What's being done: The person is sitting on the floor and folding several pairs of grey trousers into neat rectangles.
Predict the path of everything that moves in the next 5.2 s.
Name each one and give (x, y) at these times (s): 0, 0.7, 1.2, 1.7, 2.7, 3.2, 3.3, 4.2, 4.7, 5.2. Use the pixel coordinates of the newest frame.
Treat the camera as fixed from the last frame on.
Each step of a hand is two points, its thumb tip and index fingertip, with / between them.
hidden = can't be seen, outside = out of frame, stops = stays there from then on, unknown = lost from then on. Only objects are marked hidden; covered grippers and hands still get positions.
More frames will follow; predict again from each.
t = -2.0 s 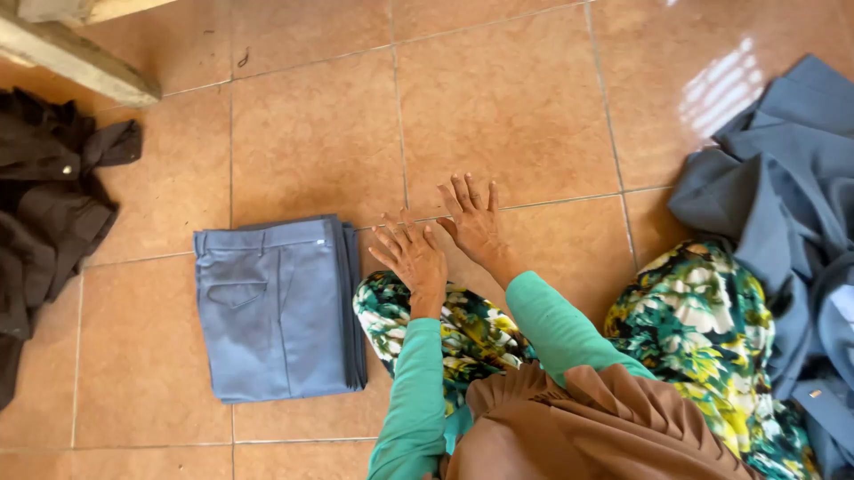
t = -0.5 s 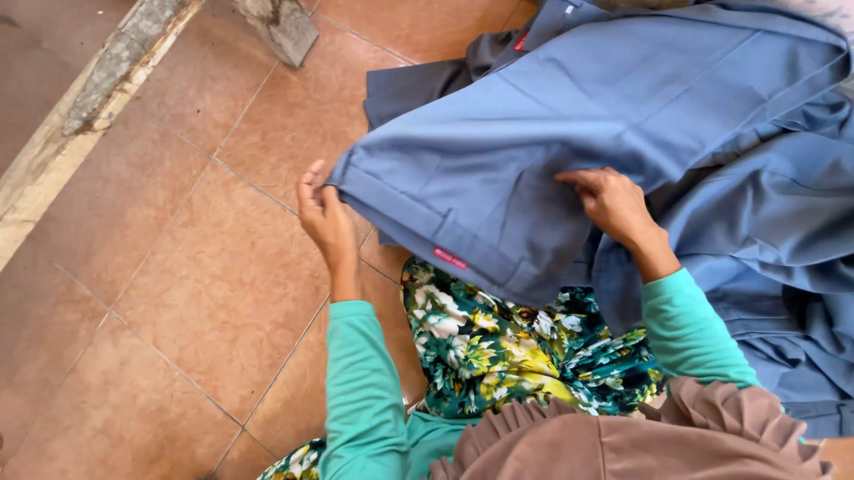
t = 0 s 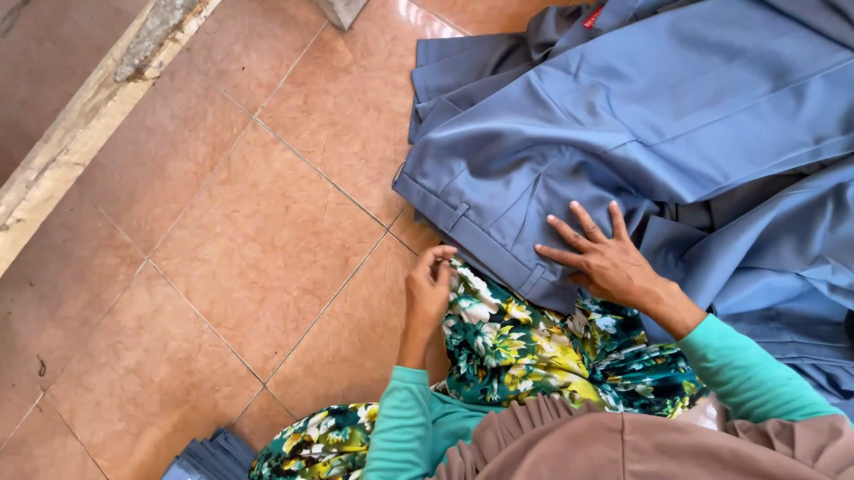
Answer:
grey trousers: (640, 133) (624, 136) (579, 150) (546, 177) (392, 245) (341, 277) (316, 295) (273, 343) (238, 376) (231, 370)
left hand: (444, 266)/(455, 252) (485, 285)/(485, 273) (462, 269)/(462, 254) (392, 284)/(399, 286) (253, 396)/(249, 425) (249, 376)/(269, 363) (206, 409)/(227, 391) (296, 373)/(309, 360) (233, 437)/(253, 422) (251, 421)/(271, 426)
right hand: (580, 276)/(542, 248) (562, 226)/(560, 215) (571, 13)/(591, 32) (423, 276)/(435, 279) (362, 337)/(343, 333) (340, 337)/(323, 335) (347, 336)/(336, 336) (380, 335)/(361, 326) (400, 300)/(394, 293) (366, 266)/(359, 274)

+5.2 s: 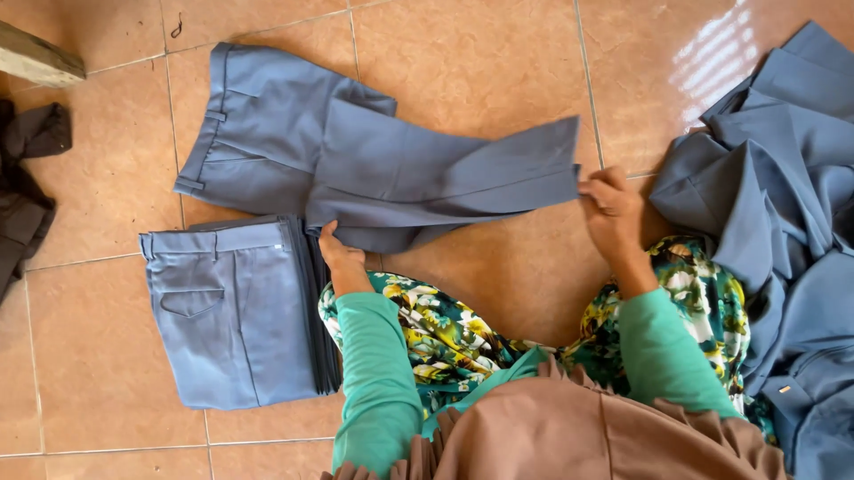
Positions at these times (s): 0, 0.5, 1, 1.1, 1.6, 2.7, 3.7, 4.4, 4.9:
grey trousers: (367, 160) (379, 168) (378, 165) (378, 168) (380, 164) (383, 170) (391, 167) (391, 174) (478, 174)
left hand: (331, 210)/(332, 225) (334, 203)/(332, 234) (320, 212)/(331, 231) (336, 203)/(341, 233) (342, 206)/(347, 227) (357, 227)/(330, 240) (426, 242)/(425, 217) (423, 248)/(426, 246) (528, 254)/(533, 212)
right hand: (584, 192)/(577, 194) (574, 195)/(594, 195) (555, 167)/(555, 168) (540, 177)/(547, 178) (534, 167)/(546, 153) (584, 176)/(583, 166) (571, 207)/(608, 196) (565, 208)/(594, 199) (679, 165)/(689, 126)

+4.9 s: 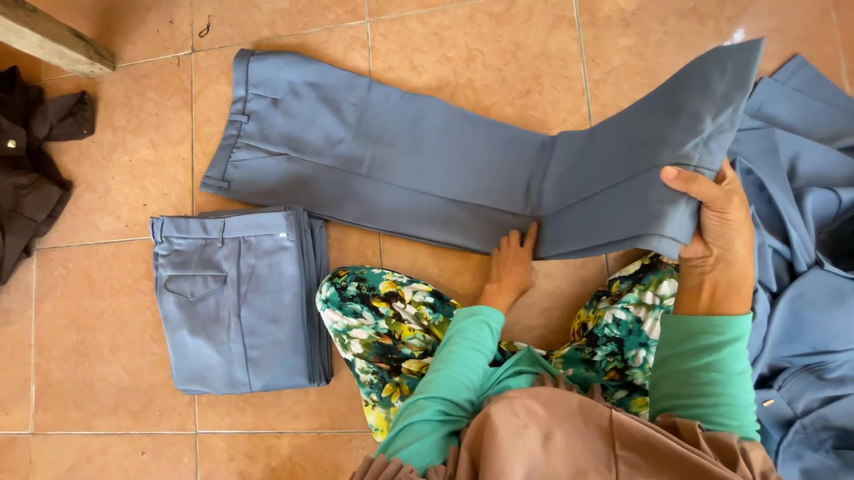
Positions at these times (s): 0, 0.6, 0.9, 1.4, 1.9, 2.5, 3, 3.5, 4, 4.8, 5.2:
grey trousers: (480, 180) (429, 177) (418, 180) (421, 179) (424, 178) (431, 176) (520, 188) (515, 192) (517, 190) (508, 199) (399, 236)
left hand: (525, 263)/(531, 223) (547, 281)/(540, 266) (429, 216)/(415, 219) (433, 234)/(425, 236) (416, 227)/(410, 224) (424, 235)/(419, 224) (551, 297)/(552, 265) (555, 319)/(556, 314) (427, 225)/(419, 224) (442, 248)/(439, 247) (378, 242)/(366, 217)
right hand: (672, 178)/(682, 142) (478, 206)/(494, 176) (579, 226)/(589, 210) (575, 233)/(583, 215) (575, 234)/(582, 217) (570, 238)/(595, 219) (596, 187)/(598, 147) (500, 259)/(496, 226) (494, 279)/(495, 241) (510, 287)/(530, 235) (473, 289)/(472, 293)

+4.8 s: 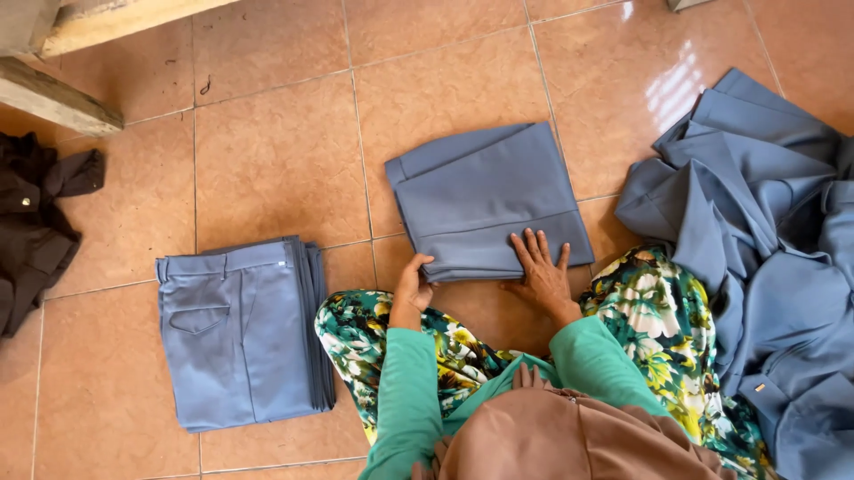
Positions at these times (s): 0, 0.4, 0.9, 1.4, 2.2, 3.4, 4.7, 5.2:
grey trousers: (487, 203) (391, 241) (448, 214) (454, 225) (117, 336) (204, 332) stops
left hand: (434, 256)/(431, 257) (371, 246)/(359, 228) (493, 282)/(490, 314) (457, 269)/(442, 265) (133, 425)/(112, 412) (233, 349)/(188, 350) (364, 243)/(338, 231) (494, 211)/(477, 186)
right hand: (502, 288)/(514, 236) (466, 290)/(466, 295) (494, 255)/(513, 259) (517, 222)/(519, 227) (217, 231)/(213, 198) (262, 318)/(227, 299) (375, 246)/(369, 216) (502, 219)/(515, 187)

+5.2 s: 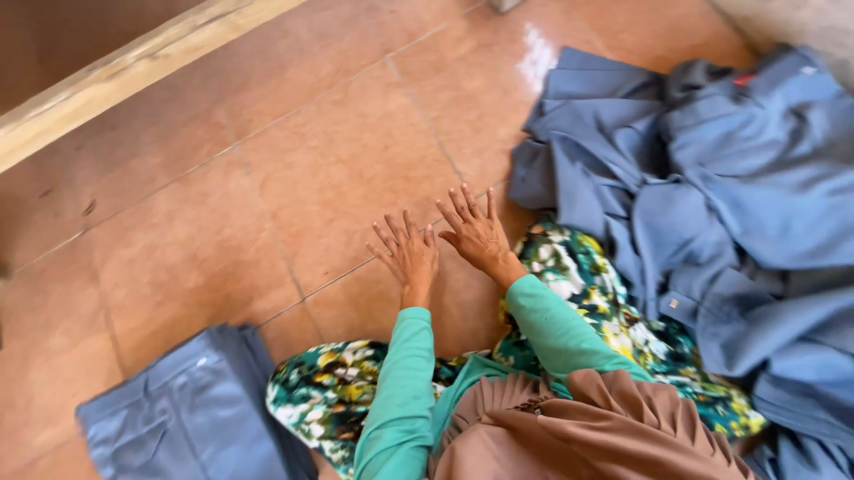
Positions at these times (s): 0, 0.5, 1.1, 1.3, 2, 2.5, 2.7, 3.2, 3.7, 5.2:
grey trousers: (767, 167) (767, 167) (767, 167) (800, 187) (704, 278) (699, 293) (716, 279) (610, 123) (522, 185) (380, 274)
left hand: (429, 229)/(406, 212) (684, 229)/(680, 192) (747, 244)/(751, 211) (737, 228)/(778, 184) (657, 288)/(685, 267) (724, 166)/(738, 164) (652, 127)/(655, 135) (439, 74)/(444, 64) (352, 277)/(354, 274) (302, 287)/(311, 279)
right hand: (438, 234)/(438, 201) (662, 252)/(687, 225) (784, 234)/(822, 190) (817, 219)/(820, 194) (821, 189)/(846, 159) (746, 201)/(749, 197) (743, 228)/(759, 232) (664, 81)/(660, 77) (510, 230)/(510, 235) (493, 335)/(481, 325)

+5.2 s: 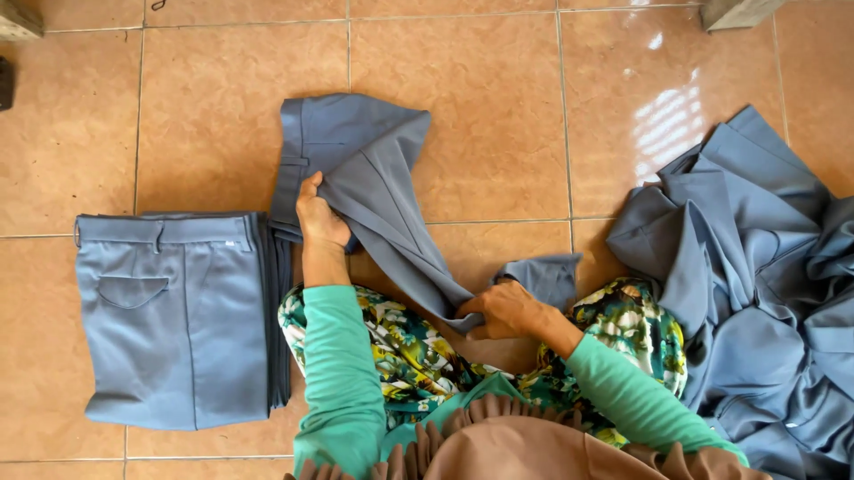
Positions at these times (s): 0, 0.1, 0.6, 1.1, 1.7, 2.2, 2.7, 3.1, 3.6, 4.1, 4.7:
grey trousers: (387, 200) (381, 198) (414, 162) (386, 199) (397, 189) (416, 177) (414, 193) (412, 195) (461, 181) (540, 197) (522, 203)
left hand: (310, 179)/(323, 175) (303, 169)/(317, 166) (237, 140)/(246, 129) (282, 184)/(222, 182) (381, 232)/(382, 220) (364, 220)/(367, 213) (380, 243)/(381, 238) (386, 240)/(391, 232) (478, 217)/(472, 198) (606, 242)/(607, 229) (443, 204)/(454, 213)
right hand: (474, 337)/(467, 318) (484, 317)/(482, 298) (575, 219)/(539, 208) (526, 269)/(499, 244) (541, 194)/(562, 178) (593, 196)/(603, 193) (582, 244)/(589, 235) (556, 234)/(589, 231) (642, 204)/(643, 179) (650, 175)/(660, 144) (547, 201)/(553, 192)

